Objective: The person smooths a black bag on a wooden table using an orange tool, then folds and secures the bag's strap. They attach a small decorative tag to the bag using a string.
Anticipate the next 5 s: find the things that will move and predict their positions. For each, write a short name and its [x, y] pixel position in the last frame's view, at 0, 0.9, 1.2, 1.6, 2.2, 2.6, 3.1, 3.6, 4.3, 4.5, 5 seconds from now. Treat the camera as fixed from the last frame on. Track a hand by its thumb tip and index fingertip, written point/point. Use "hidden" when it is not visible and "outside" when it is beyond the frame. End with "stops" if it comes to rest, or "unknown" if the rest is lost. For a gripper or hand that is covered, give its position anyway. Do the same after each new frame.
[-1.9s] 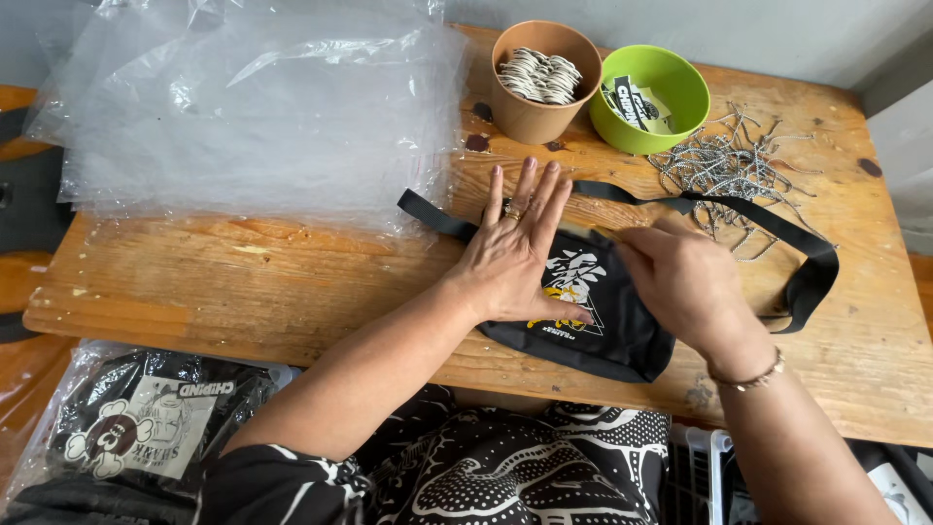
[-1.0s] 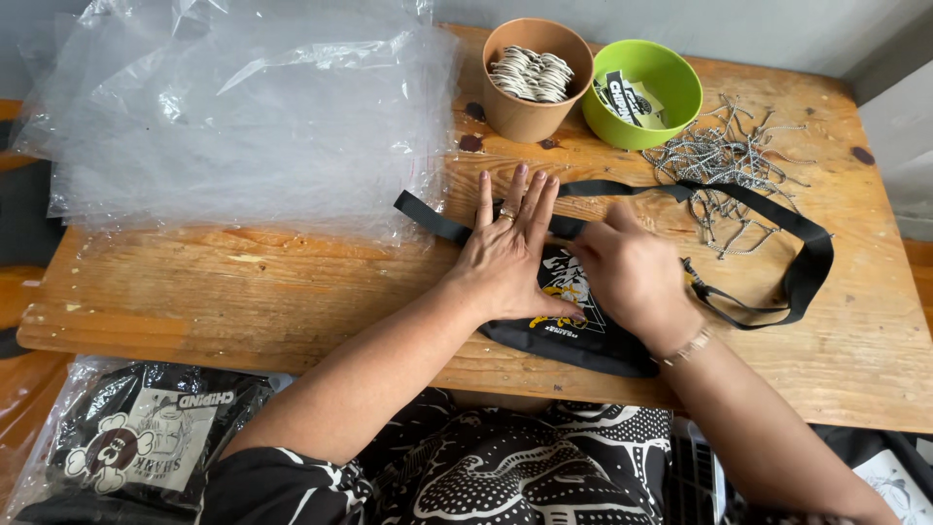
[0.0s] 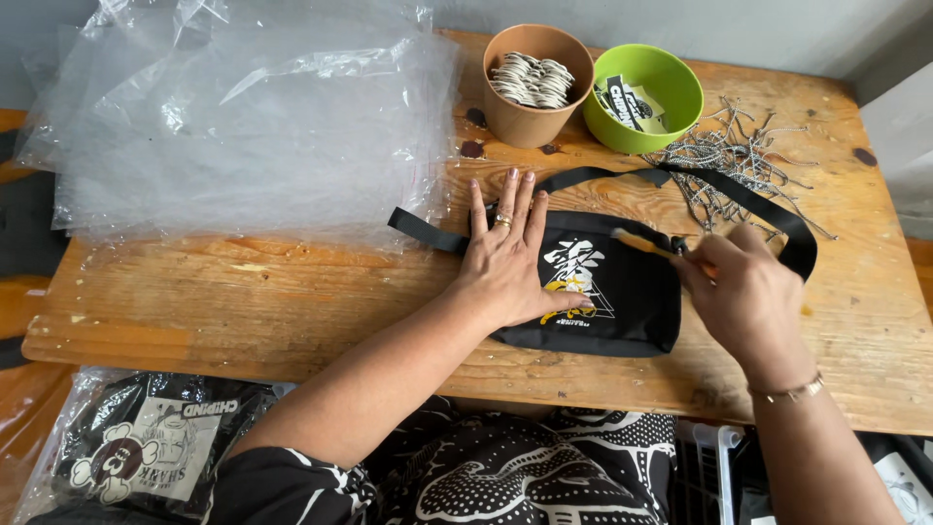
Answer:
black printed bag with strap: [576, 283] [575, 280] [578, 281] [578, 280] [577, 275] [584, 272] [587, 264] stops
orange toothbrush: [688, 261] [644, 260] [665, 267] [612, 253] [608, 253] [692, 268] [657, 281] [586, 310] [599, 307] [701, 318] [619, 225]
left hand: [597, 301]/[542, 193] [595, 301]/[541, 190] [596, 299]/[540, 191] [596, 300]/[539, 196] [600, 295]/[542, 188] [603, 292]/[550, 194] [583, 244]/[577, 208] [589, 249]/[576, 205] [589, 245]/[571, 206] [575, 243]/[562, 178] [569, 251]/[561, 170]
right hand: [678, 269]/[695, 263] [636, 268]/[639, 255] [654, 275]/[663, 272] [610, 265]/[617, 256] [594, 273]/[607, 266] [687, 273]/[697, 265] [658, 286]/[659, 282] [578, 311]/[587, 319] [591, 312]/[584, 309] [708, 320]/[703, 309] [616, 227]/[616, 222]

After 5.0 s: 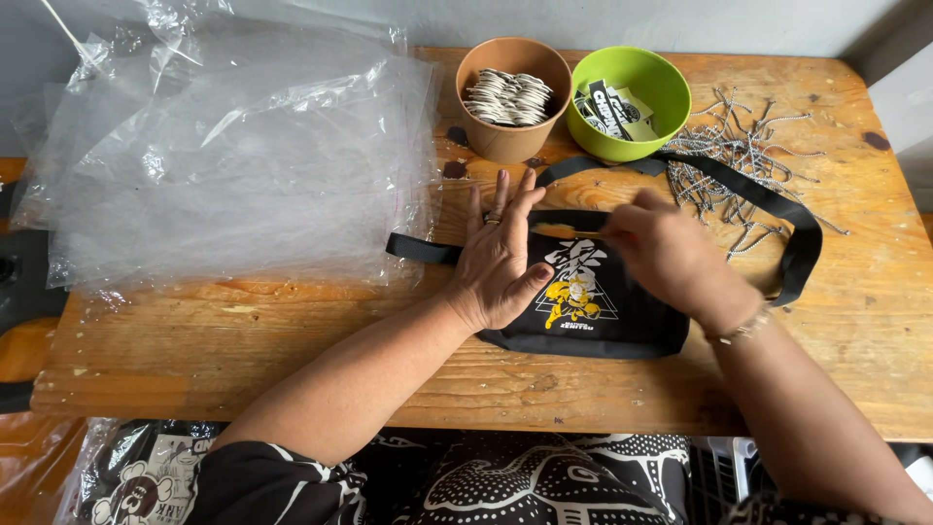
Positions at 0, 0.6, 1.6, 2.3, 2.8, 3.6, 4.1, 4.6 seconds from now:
orange toothbrush: [612, 236] [633, 337] [724, 264] [737, 313] [715, 361] [739, 338] [542, 255] [564, 253]
left hand: [554, 276]/[543, 189] [566, 268]/[556, 195] [590, 295]/[560, 210] [586, 301]/[569, 219] [587, 293]/[568, 218] [587, 293]/[564, 217] [605, 343]/[614, 297] [615, 349]/[606, 276]
right hand: [608, 238]/[609, 233] [630, 341]/[645, 344] [729, 270]/[723, 262] [741, 317]/[746, 313] [715, 366]/[716, 368] [756, 345]/[744, 339] [555, 263]/[536, 253] [579, 257]/[559, 260]

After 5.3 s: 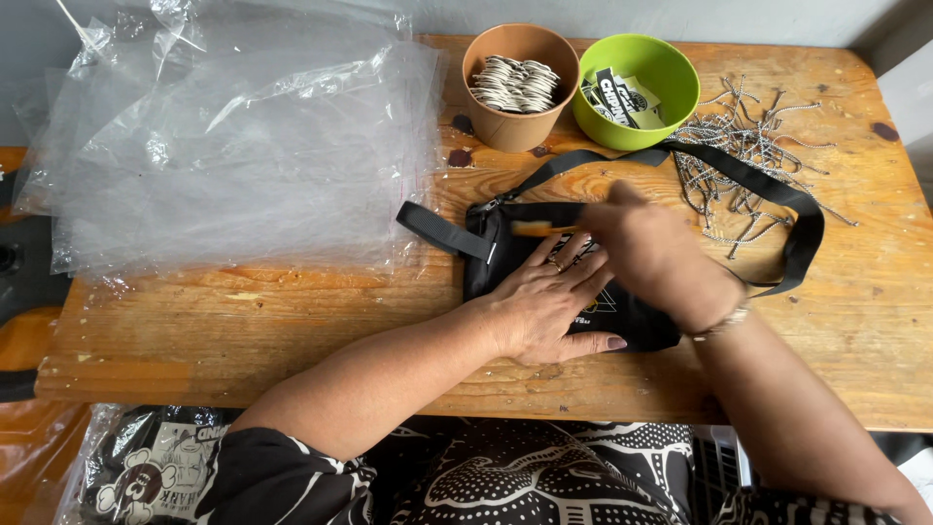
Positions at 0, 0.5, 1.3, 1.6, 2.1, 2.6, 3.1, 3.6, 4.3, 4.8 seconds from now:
orange toothbrush: [583, 229] [685, 236] [713, 281] [602, 297] [635, 317] [618, 311] [650, 313] [733, 296] [717, 222] [596, 218]
left hand: [619, 343]/[616, 259] [618, 341]/[610, 263] [613, 284]/[586, 216] [589, 214]/[591, 204] [601, 229]/[577, 208] [592, 231]/[578, 208] [601, 243]/[575, 208] [614, 326]/[585, 228] [602, 351]/[594, 243] [606, 348]/[628, 278]
right hand: [602, 247]/[593, 240] [711, 247]/[685, 226] [732, 284]/[710, 273] [590, 302]/[576, 294] [639, 317]/[623, 308] [606, 309]/[603, 312] [655, 317]/[635, 309] [770, 311]/[733, 291] [734, 223]/[713, 214] [597, 226]/[585, 214]

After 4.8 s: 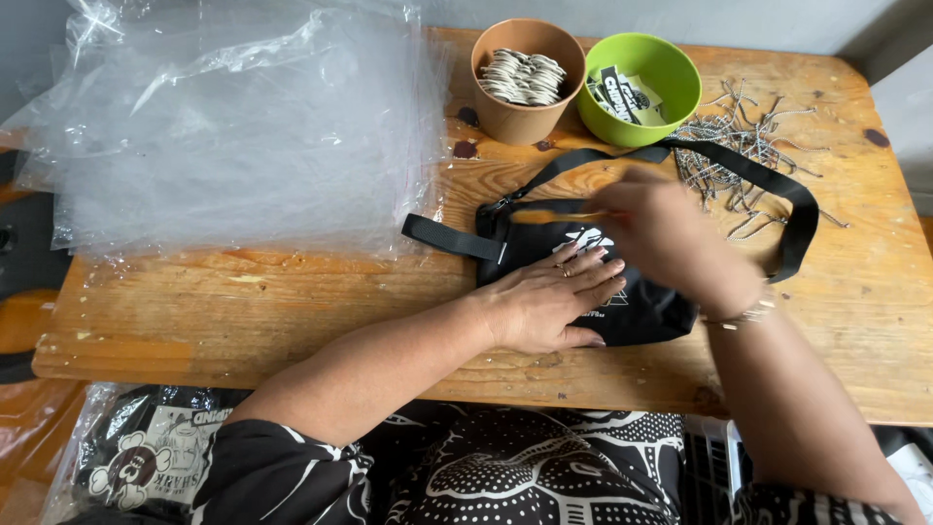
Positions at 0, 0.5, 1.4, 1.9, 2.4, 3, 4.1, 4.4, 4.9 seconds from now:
black printed bag with strap: [585, 271] [586, 272] [591, 275] [608, 284] [631, 278] [575, 233] [566, 231] stops
orange toothbrush: [595, 216] [709, 209] [644, 204] [720, 256] [777, 300] [615, 317] [693, 326] [718, 211] [555, 193]
left hand: [603, 343]/[625, 275] [595, 344]/[618, 282] [606, 368]/[600, 301] [544, 165]/[489, 202] [545, 185]/[557, 188] [548, 239]/[547, 226] [588, 255]/[537, 213] [598, 273]/[558, 213] [580, 276]/[558, 223]
right hand: [596, 224]/[584, 211] [739, 211]/[719, 195] [638, 233]/[640, 208] [700, 267]/[702, 257] [741, 281]/[754, 271] [576, 329]/[589, 314] [673, 375]/[658, 325] [734, 224]/[713, 206] [572, 203]/[542, 190]

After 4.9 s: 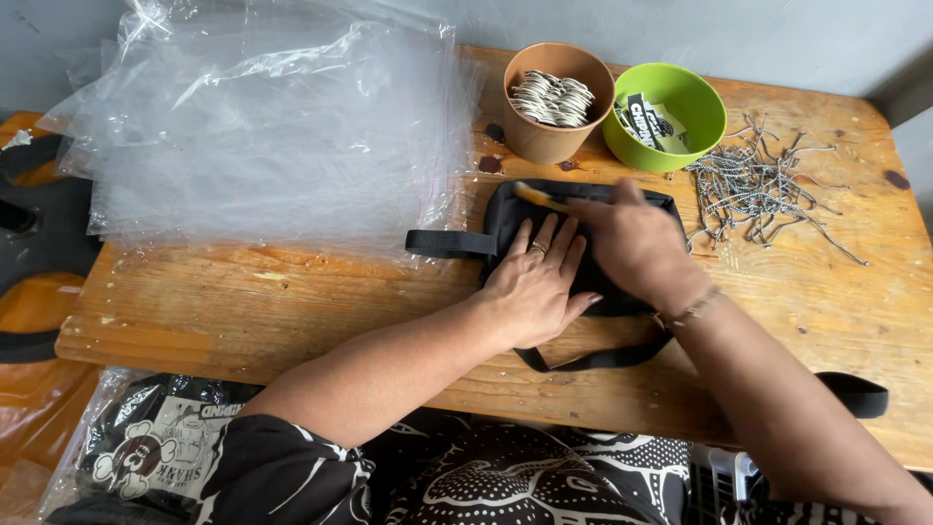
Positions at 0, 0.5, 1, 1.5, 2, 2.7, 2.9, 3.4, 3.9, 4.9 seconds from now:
orange toothbrush: [577, 211] [578, 218] [621, 216] [724, 213] [672, 253] [737, 284] [675, 269] [575, 230] [627, 190] [646, 217]
left hand: [598, 295]/[578, 240] [592, 305]/[580, 240] [596, 302]/[583, 239] [596, 301]/[587, 242] [599, 313]/[577, 218] [594, 317]/[547, 190] [592, 316]/[587, 204] [601, 320]/[627, 281] [602, 323]/[630, 284] [617, 313]/[615, 261]
right hand: [593, 222]/[564, 207] [594, 237]/[568, 216] [646, 234]/[611, 202] [747, 226]/[727, 202] [685, 257]/[670, 249] [752, 285]/[742, 283] [687, 272]/[668, 266] [587, 236]/[570, 228] [625, 191]/[622, 184] [652, 219]/[648, 210]

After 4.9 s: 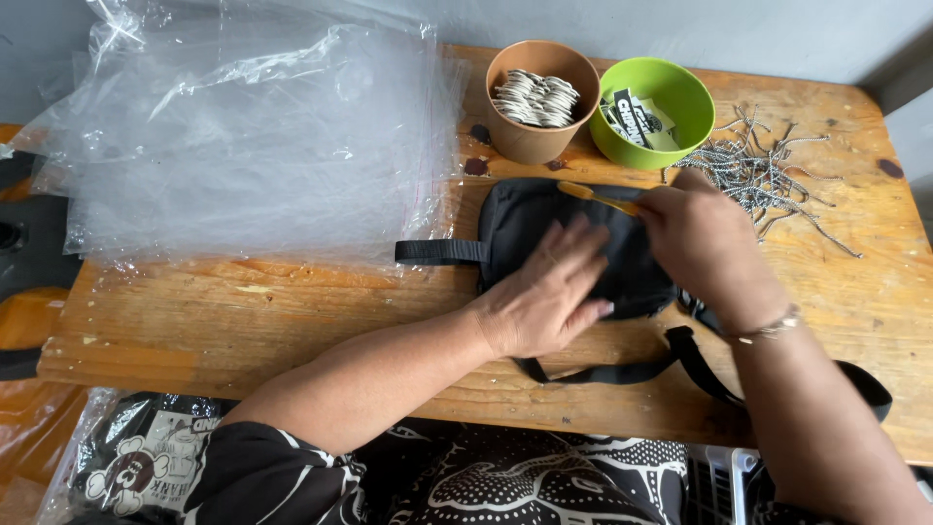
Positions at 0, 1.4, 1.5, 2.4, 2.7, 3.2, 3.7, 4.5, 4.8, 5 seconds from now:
orange toothbrush: [636, 210] [667, 227] [626, 247] [600, 209] [694, 220] [681, 272] [752, 218] [634, 209] [587, 200] [718, 213]
left hand: [609, 311]/[606, 258] [585, 254]/[553, 185] [577, 245]/[550, 183] [590, 293]/[580, 236] [594, 295]/[581, 235] [597, 317]/[577, 229] [600, 327]/[580, 237] [599, 329]/[589, 247] [601, 320]/[594, 253] [612, 327]/[593, 249]
right hand: [642, 212]/[638, 203] [670, 226]/[672, 225] [625, 253]/[620, 246] [614, 215]/[607, 204] [709, 227]/[704, 216] [705, 277]/[691, 270] [768, 217]/[750, 204] [646, 210]/[640, 201] [600, 205]/[581, 194] [733, 214]/[725, 194]

